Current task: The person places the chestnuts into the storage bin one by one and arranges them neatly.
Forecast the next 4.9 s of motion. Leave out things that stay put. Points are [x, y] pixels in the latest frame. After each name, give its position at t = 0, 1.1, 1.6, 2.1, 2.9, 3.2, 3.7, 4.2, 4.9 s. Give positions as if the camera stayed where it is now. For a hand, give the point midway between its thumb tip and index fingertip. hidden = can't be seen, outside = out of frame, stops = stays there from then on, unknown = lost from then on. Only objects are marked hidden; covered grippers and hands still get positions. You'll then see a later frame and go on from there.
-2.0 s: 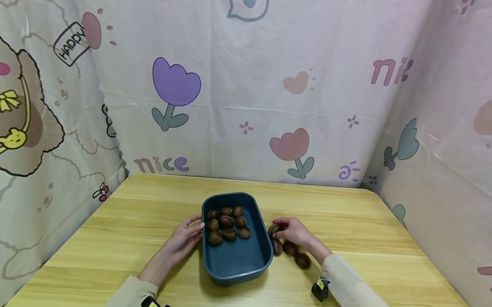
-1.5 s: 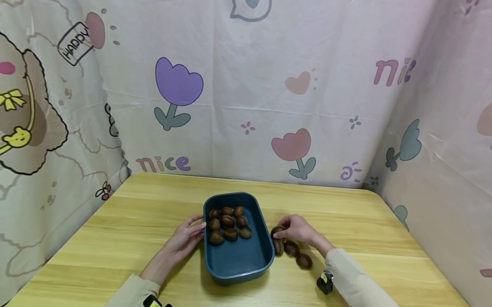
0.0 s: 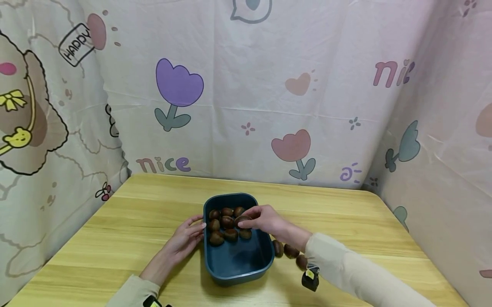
large dark brown chestnut: [242, 219] [219, 247] [218, 250] stops
brown chestnut: [291, 251] [291, 251] [291, 251] [291, 251] [291, 251] [291, 251] [292, 250] [292, 247] [289, 234]
right hand: [234, 224] [214, 251] [216, 253] [224, 237] [278, 238] [284, 250] [283, 255] [285, 253] [282, 241]

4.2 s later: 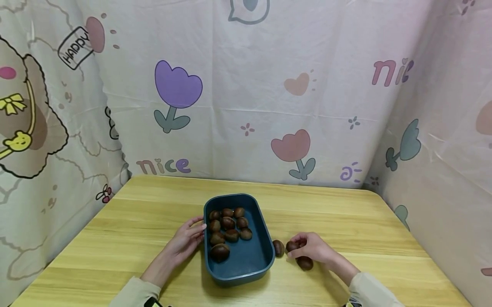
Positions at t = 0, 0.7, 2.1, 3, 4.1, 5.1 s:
brown chestnut: [293, 247] [289, 234] [239, 236] [236, 247] stops
right hand: [286, 253] [282, 241] [231, 241] [230, 253] [240, 225] [297, 265]

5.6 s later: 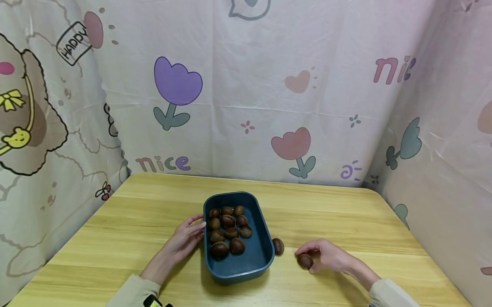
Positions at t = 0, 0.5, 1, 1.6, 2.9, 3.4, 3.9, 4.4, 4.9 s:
brown chestnut: [304, 260] [304, 258] [290, 237] [268, 229] [250, 241] stops
right hand: [300, 267] [299, 264] [283, 241] [259, 231] [242, 240] [240, 223] [261, 221] [272, 249] [272, 253]

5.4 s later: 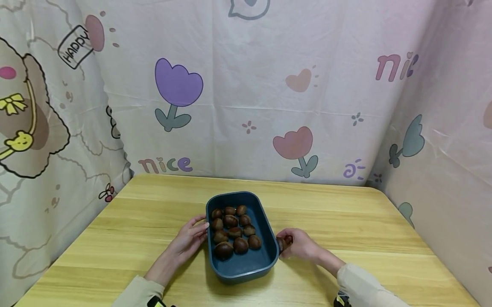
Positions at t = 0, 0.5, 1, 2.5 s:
brown chestnut: [282, 245] [281, 236] [279, 216] [230, 259]
right hand: [274, 252] [275, 243] [272, 219] [223, 264]

